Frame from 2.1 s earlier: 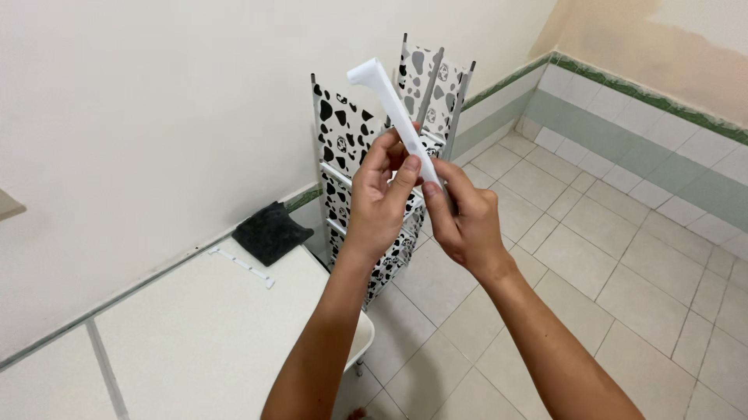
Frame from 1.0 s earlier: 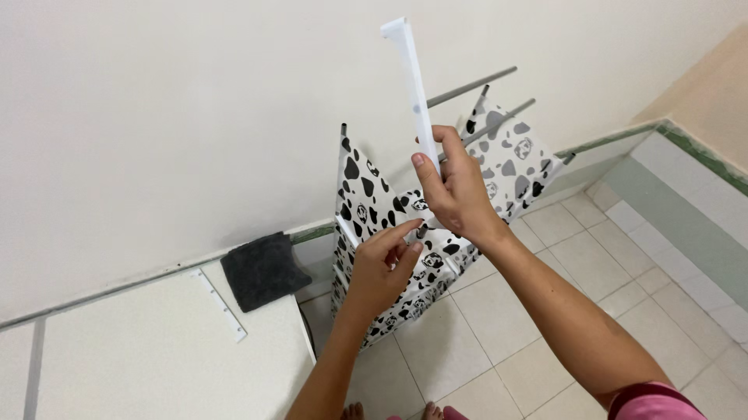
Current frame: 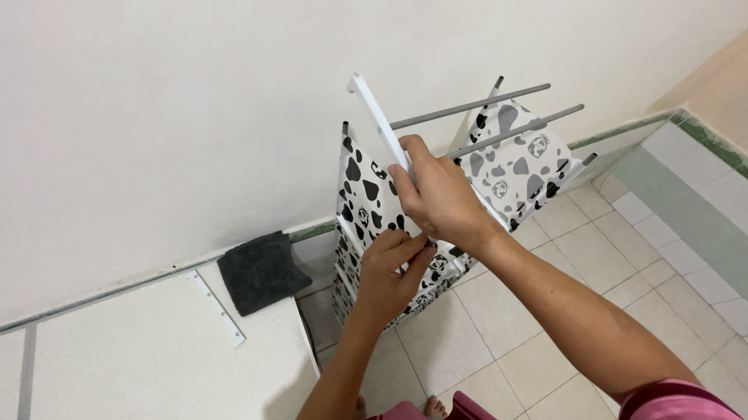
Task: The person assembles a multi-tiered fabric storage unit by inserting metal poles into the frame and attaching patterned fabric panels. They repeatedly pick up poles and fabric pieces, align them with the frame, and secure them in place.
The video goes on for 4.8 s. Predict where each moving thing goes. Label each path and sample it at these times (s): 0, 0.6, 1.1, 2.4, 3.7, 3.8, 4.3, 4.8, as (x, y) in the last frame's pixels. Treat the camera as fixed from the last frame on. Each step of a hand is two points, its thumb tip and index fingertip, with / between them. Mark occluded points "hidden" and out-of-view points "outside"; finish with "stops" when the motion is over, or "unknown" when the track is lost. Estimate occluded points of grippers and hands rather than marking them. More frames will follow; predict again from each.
white plastic side bracket with two gray rods attached: (395, 149) (395, 150) (396, 153) (389, 166) (373, 168) stops
left hand: (432, 249)/(430, 237) (347, 134)/(333, 110) (358, 125)/(359, 101) (353, 99)/(368, 126) (341, 96)/(350, 119) (340, 97)/(349, 121) (341, 92)/(351, 122) (344, 98)/(351, 122)
right hand: (393, 168)/(398, 155) (400, 176)/(393, 134) (403, 176)/(394, 137) (399, 187)/(381, 142) (386, 188)/(388, 172) (384, 190)/(389, 182) (389, 185)/(393, 188) (392, 189)/(397, 193)

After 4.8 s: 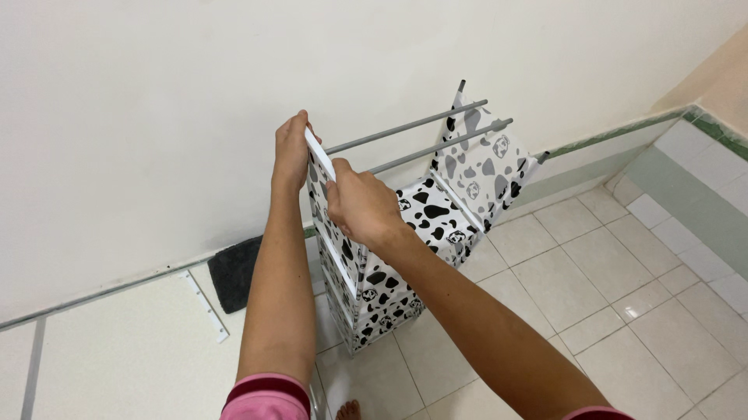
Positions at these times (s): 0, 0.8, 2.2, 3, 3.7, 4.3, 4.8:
left hand: (302, 111)/(311, 132) (315, 137)/(288, 124) outside outside outside outside outside
right hand: (329, 186)/(338, 190) (340, 190)/(340, 165) (211, 360)/(217, 356) outside outside outside outside

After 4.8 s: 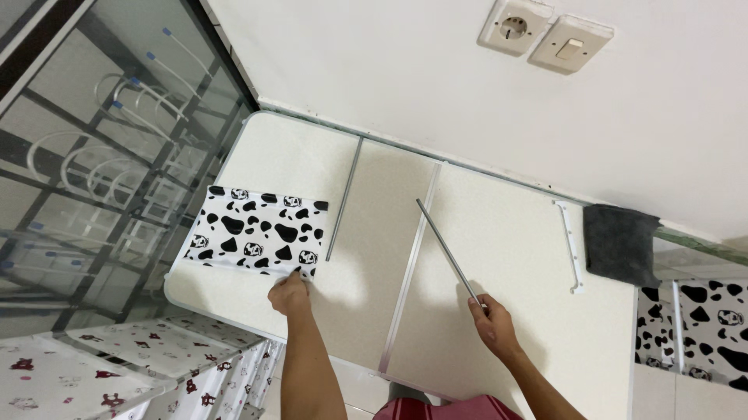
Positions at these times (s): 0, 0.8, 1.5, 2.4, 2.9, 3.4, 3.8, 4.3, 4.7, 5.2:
gray metal pole: (451, 254) (489, 243) (668, 323) (649, 354) (638, 350) (635, 350) (641, 353) (625, 344) (610, 329) (570, 292)
cow-print fabric panel: (257, 233) (287, 179) (509, 219) (480, 209) (484, 205) (479, 207) (495, 207) (494, 208) (506, 211) (525, 219)
left hand: (297, 269)/(297, 280) (308, 188)/(310, 193) (529, 284)/(526, 288) (488, 244)/(490, 245) (489, 240)/(492, 238) (491, 242)/(494, 239) (503, 246)/(499, 245) (509, 254)/(499, 251) (514, 261)/(509, 259) (532, 275)/(529, 274)
right hand: (472, 298)/(471, 308) (501, 289)/(497, 297) (660, 374)/(644, 375) (673, 393)/(652, 369) (664, 391)/(644, 366) (659, 389)/(640, 365) (663, 389)/(643, 366) (646, 385)/(629, 372) (616, 365)/(603, 361) (575, 330)/(569, 329)

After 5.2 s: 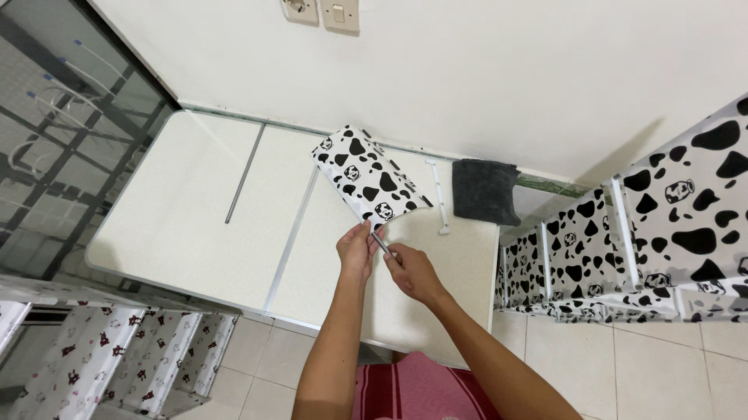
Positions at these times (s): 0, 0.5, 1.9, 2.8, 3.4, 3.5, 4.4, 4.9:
gray metal pole: (355, 213) (369, 236) (188, 205) (147, 264) (159, 261) (156, 255) hidden hidden
gray metal pole: (244, 173) (244, 173) (244, 173) (195, 155) (157, 186) (161, 185) (268, 192) (268, 177)
cow-print fabric panel: (368, 177) (358, 179) (219, 184) (184, 241) (187, 238) (188, 235) (336, 199) (300, 182)
left hand: (368, 221)/(370, 223) (359, 220)/(362, 222) (230, 240)/(236, 240) (175, 298)/(178, 302) (187, 288)/(185, 292) (183, 287)/(167, 282) (333, 219)/(339, 232) (293, 196)/(305, 201)
right hand: (389, 258)/(391, 261) (399, 275)/(403, 290) (295, 262)/(300, 261) (239, 203)/(249, 207) (229, 241)/(238, 239) (232, 242)/(243, 241) (333, 252)/(335, 234) (337, 228)/(336, 228)

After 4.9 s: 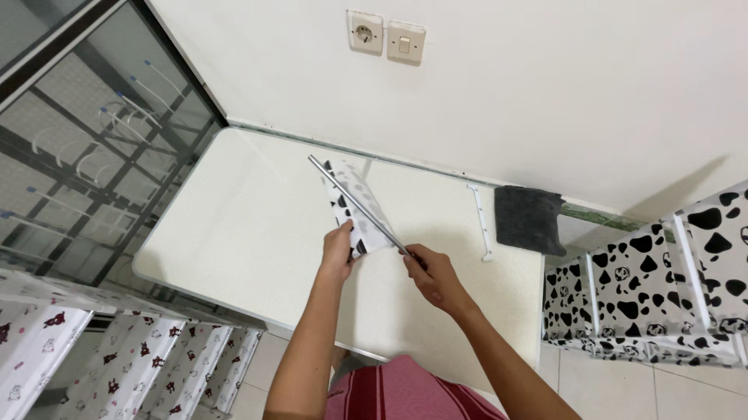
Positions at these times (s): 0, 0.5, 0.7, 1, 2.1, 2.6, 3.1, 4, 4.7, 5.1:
gray metal pole: hidden hidden hidden hidden hidden hidden hidden hidden (416, 206) (403, 218)
gray metal pole: (361, 208) (394, 246) (394, 247) (396, 250) (381, 242) (408, 249) (395, 223) (403, 207) (439, 214) (506, 237)
cow-print fabric panel: (356, 208) (309, 189) (315, 188) (323, 189) (330, 184) (348, 188) (381, 194) (400, 196) (433, 198) (449, 224)
left hand: (350, 221)/(360, 226) (303, 193)/(316, 200) (310, 194)/(321, 201) (320, 195)/(330, 203) (332, 194)/(348, 205) (349, 200)/(364, 207) (383, 210)/(397, 214) (414, 224)/(424, 248) (435, 260)/(428, 264) (405, 265)/(414, 257)
right hand: (406, 257)/(402, 257) (448, 271)/(447, 272) (446, 272)/(446, 272) (450, 274)/(449, 273) (417, 277)/(411, 268) (462, 256)/(452, 227) (443, 246)/(438, 221) (450, 242)/(443, 228) (427, 241)/(440, 237) (482, 248)/(485, 262)

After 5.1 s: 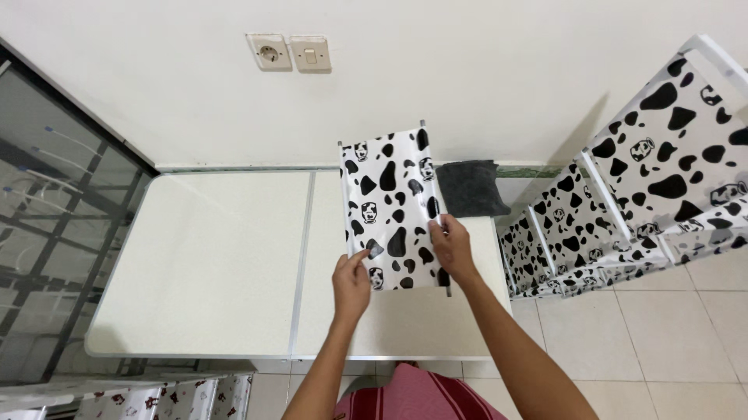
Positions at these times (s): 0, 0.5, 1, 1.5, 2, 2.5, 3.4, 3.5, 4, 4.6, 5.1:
gray metal pole: (347, 217) (337, 253) (333, 274) (381, 293) (594, 332) (729, 312) outside outside outside outside outside
gray metal pole: (436, 208) (434, 252) (430, 285) (489, 296) outside outside outside outside outside outside outside
cow-print fabric panel: (392, 210) (385, 251) (380, 279) (433, 293) (673, 336) outside outside outside outside outside outside
left hand: (361, 261)/(369, 251) (345, 294)/(347, 288) (336, 304)/(339, 308) (390, 316)/(393, 315) (612, 343)/(616, 334) outside/(747, 288) outside outside outside outside outside
right hand: (429, 222)/(436, 234) (429, 267)/(428, 273) (422, 300)/(423, 307) (481, 320)/(485, 308) outside outside outside outside outside outside outside

